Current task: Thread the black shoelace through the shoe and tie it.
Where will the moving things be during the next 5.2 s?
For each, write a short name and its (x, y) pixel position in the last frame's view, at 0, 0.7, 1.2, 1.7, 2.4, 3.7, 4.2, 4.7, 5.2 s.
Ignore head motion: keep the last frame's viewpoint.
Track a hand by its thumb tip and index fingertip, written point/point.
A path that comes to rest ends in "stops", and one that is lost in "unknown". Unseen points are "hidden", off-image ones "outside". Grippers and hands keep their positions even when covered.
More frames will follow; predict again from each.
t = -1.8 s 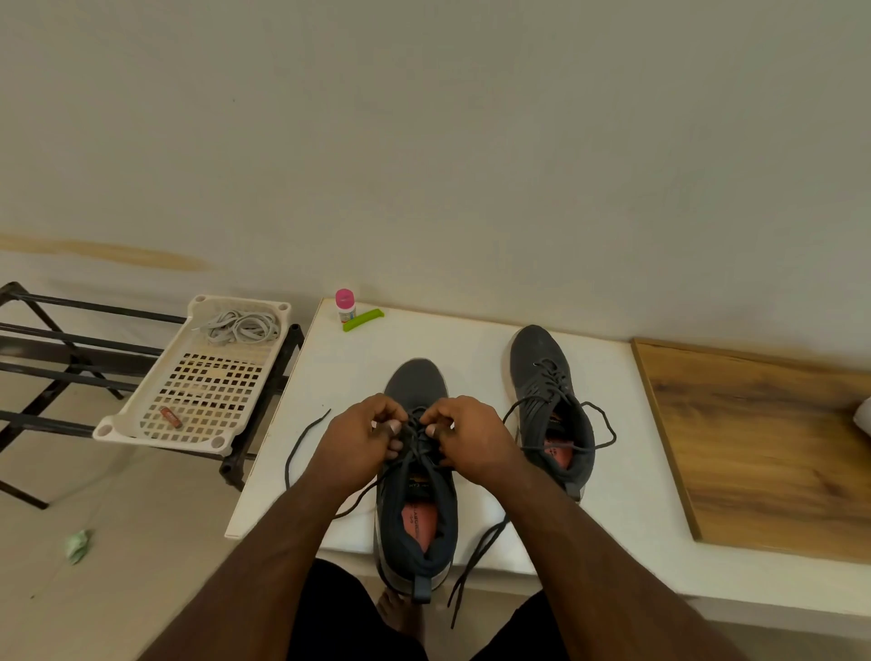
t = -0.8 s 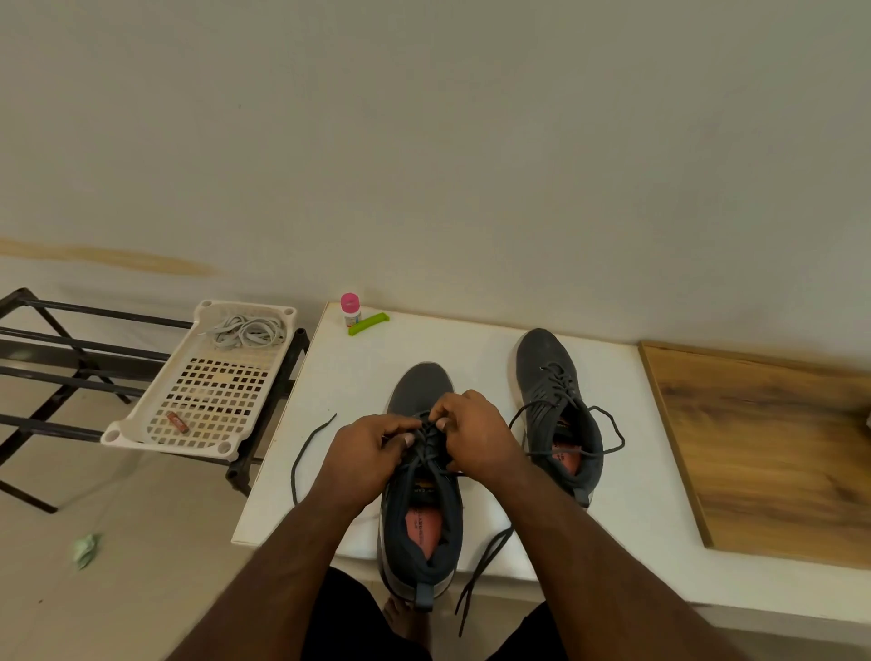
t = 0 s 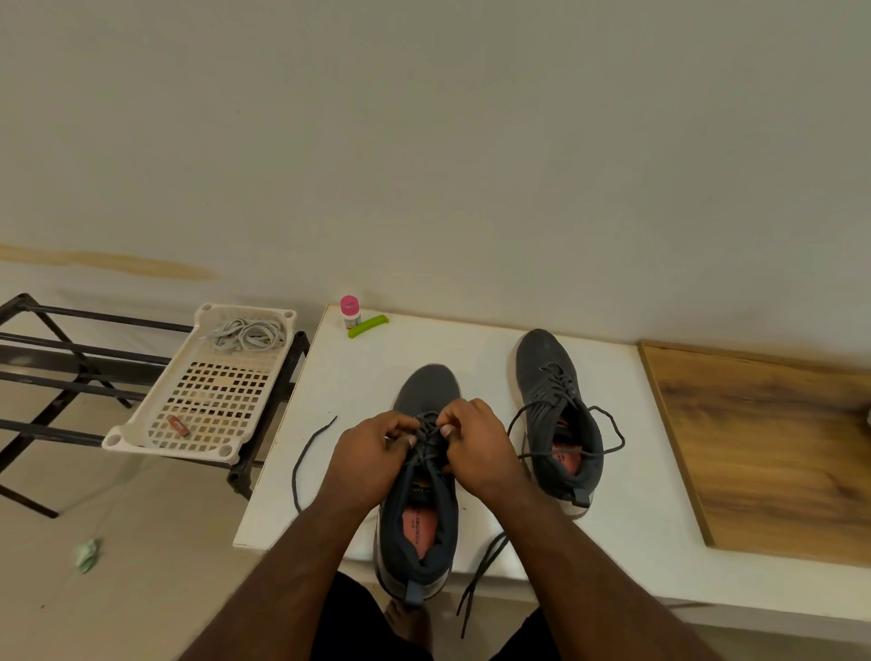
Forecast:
left hand: (406, 435)/(419, 426) (405, 429)/(420, 422) (409, 415)/(420, 419) (409, 411)/(416, 414) (409, 410)/(418, 407) (408, 427)/(423, 424) (413, 409)/(423, 406) (408, 424)/(426, 422) (407, 425)/(419, 426)

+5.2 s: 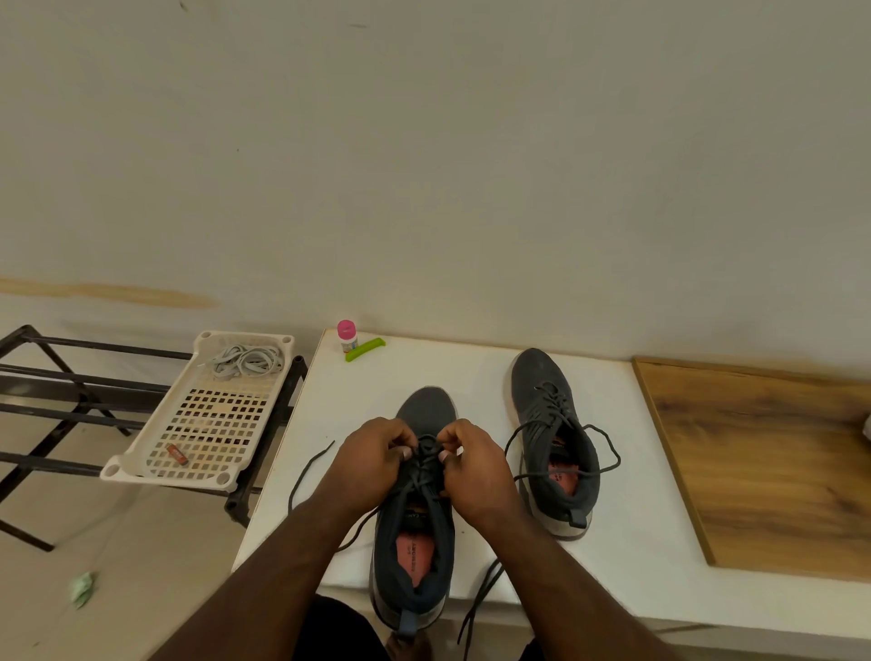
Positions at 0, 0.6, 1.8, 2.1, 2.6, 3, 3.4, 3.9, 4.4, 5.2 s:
black shoelace: (423, 463) (421, 463) (416, 466) (419, 467) (417, 467) (414, 474) (417, 476) (418, 492) (410, 483) (415, 386)
left hand: (403, 448)/(415, 449) (399, 450)/(411, 442) (393, 465)/(409, 458) (399, 468)/(412, 471) (395, 460)/(407, 465) (384, 483)/(391, 485) (368, 482)/(373, 494) (344, 366)/(362, 381) (347, 314)/(377, 315) (415, 217)/(443, 215)
right hand: (449, 452)/(439, 446) (440, 461)/(432, 464) (436, 463)/(432, 464) (443, 471)/(438, 467) (439, 474)/(433, 468) (438, 491)/(432, 486) (482, 510)/(469, 508) (518, 374)/(486, 370) (469, 276)/(461, 271) (417, 256)/(415, 244)

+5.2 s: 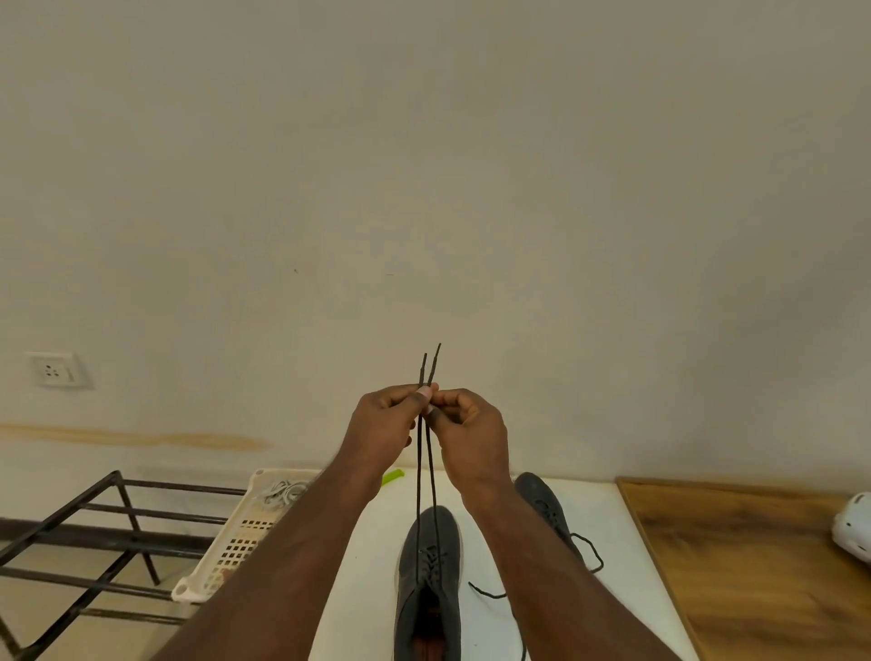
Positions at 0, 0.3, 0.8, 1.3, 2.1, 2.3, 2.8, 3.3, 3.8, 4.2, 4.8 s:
black shoelace: (427, 477) (427, 480) (430, 571) (436, 567) (434, 568) (434, 568) (432, 570) (431, 570) (432, 569) (433, 566) (434, 562)
left hand: (425, 384)/(438, 383) (422, 385)/(435, 379) (395, 467)/(399, 474) (416, 567)/(430, 560) (412, 570)/(425, 572) (409, 570)/(423, 569) (412, 574)/(422, 574) (419, 576)/(425, 573) (418, 567)/(429, 564) (420, 562)/(425, 566) (418, 561)/(422, 566)
right hand: (427, 403)/(425, 397) (426, 407)/(427, 397) (481, 501)/(482, 502) (457, 573)/(453, 571) (449, 572)/(446, 571) (447, 571)/(442, 567) (449, 567)/(443, 571) (446, 570)/(440, 572) (447, 566)/(434, 561) (453, 563)/(448, 568) (457, 560)/(451, 563)

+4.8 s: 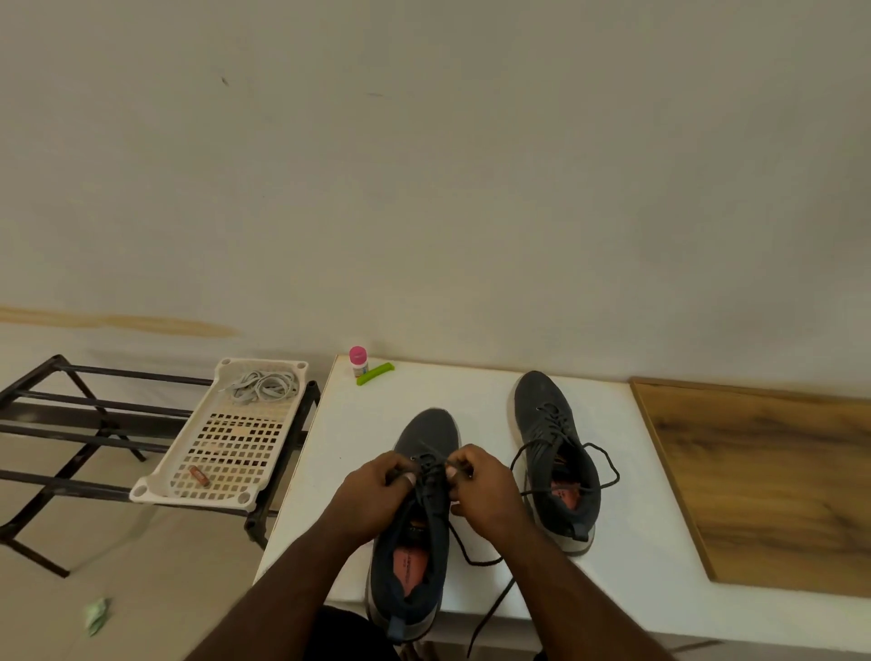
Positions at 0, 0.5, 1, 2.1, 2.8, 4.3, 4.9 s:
black shoelace: (429, 473) (429, 474) (436, 412) (422, 381) (423, 398) (422, 500) (424, 488)
dark grey sneaker: (412, 523) (422, 578) (422, 578) (422, 578) (422, 578) (422, 578) (411, 531)
left hand: (411, 473)/(415, 478) (371, 294)/(390, 295) (435, 271)/(453, 261) (411, 261)/(426, 254) (426, 255)/(439, 248) (378, 470)/(385, 470) (400, 487)/(413, 478)
right hand: (455, 469)/(448, 474) (504, 298)/(482, 294) (470, 286)/(467, 263) (403, 463)/(402, 471) (438, 328)/(428, 311) (468, 518)/(467, 533) (440, 483)/(431, 475)

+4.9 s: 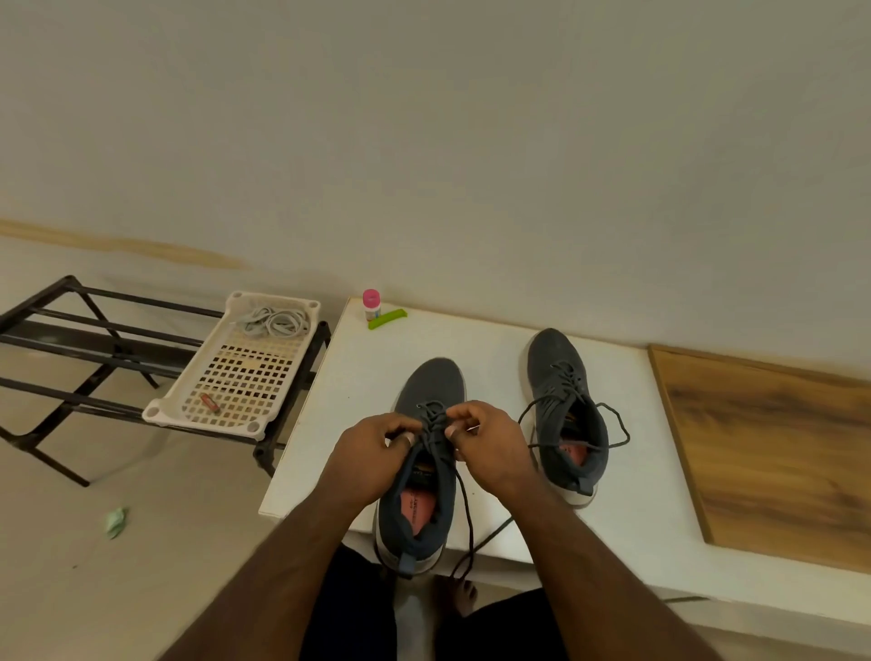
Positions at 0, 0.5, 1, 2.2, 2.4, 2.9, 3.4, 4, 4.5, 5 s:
black shoelace: (431, 432) (431, 432) (431, 432) (430, 432) (431, 433) (429, 449) (429, 436) (439, 343) stops
left hand: (408, 429)/(421, 422) (412, 429)/(426, 421) (414, 432)/(427, 434) (414, 432)/(425, 434) (411, 428)/(422, 431) (369, 364)/(385, 360) (374, 229)/(409, 221) (439, 189)/(448, 190) (431, 182)/(444, 178) (429, 178)/(445, 177)
right hand: (448, 428)/(439, 420) (458, 426)/(446, 431) (452, 424)/(445, 428) (447, 437)/(444, 444) (449, 438)/(449, 441) (486, 461)/(480, 444) (521, 235)/(498, 240) (457, 201)/(467, 191) (462, 191)/(459, 179) (462, 198)/(473, 173)

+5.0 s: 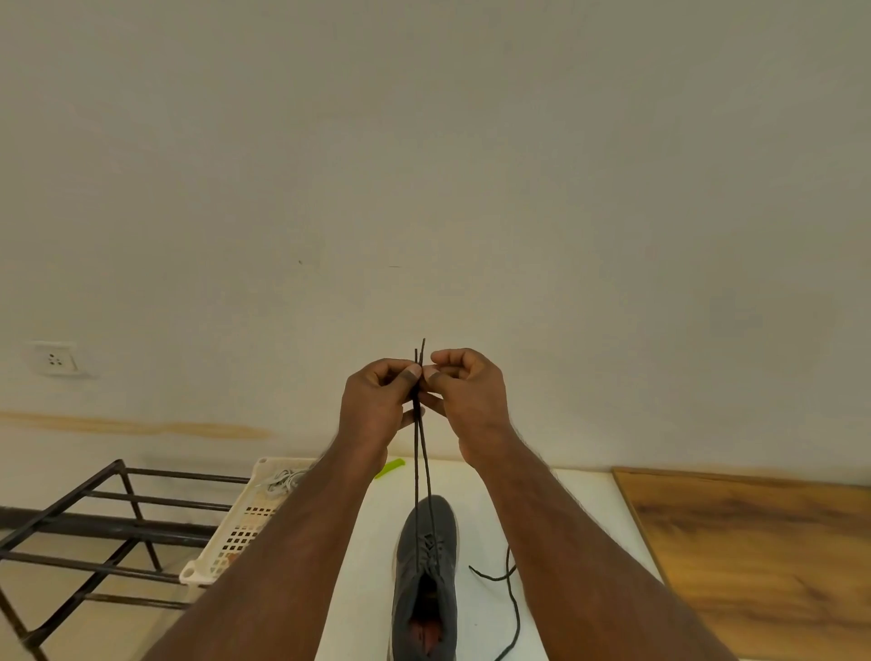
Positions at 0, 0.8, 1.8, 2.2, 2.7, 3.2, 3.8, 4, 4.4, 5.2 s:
black shoelace: (423, 466) (428, 466) (433, 561) stops
left hand: (412, 369)/(421, 368) (423, 370)/(430, 366) (420, 560)/(434, 557) (413, 558)/(422, 558) (415, 559)/(424, 557) (416, 558)/(425, 556) (412, 539)/(418, 542) (414, 538)/(421, 538) (418, 540)/(425, 539) (417, 547)/(424, 542)
right hand: (431, 377)/(435, 364) (426, 380)/(435, 374) (462, 547)/(454, 543) (437, 550)/(429, 554) (440, 550)/(432, 552) (450, 546)/(444, 552) (450, 543)/(440, 539) (449, 541)/(440, 538) (448, 537)/(438, 535) (448, 534)/(438, 533)

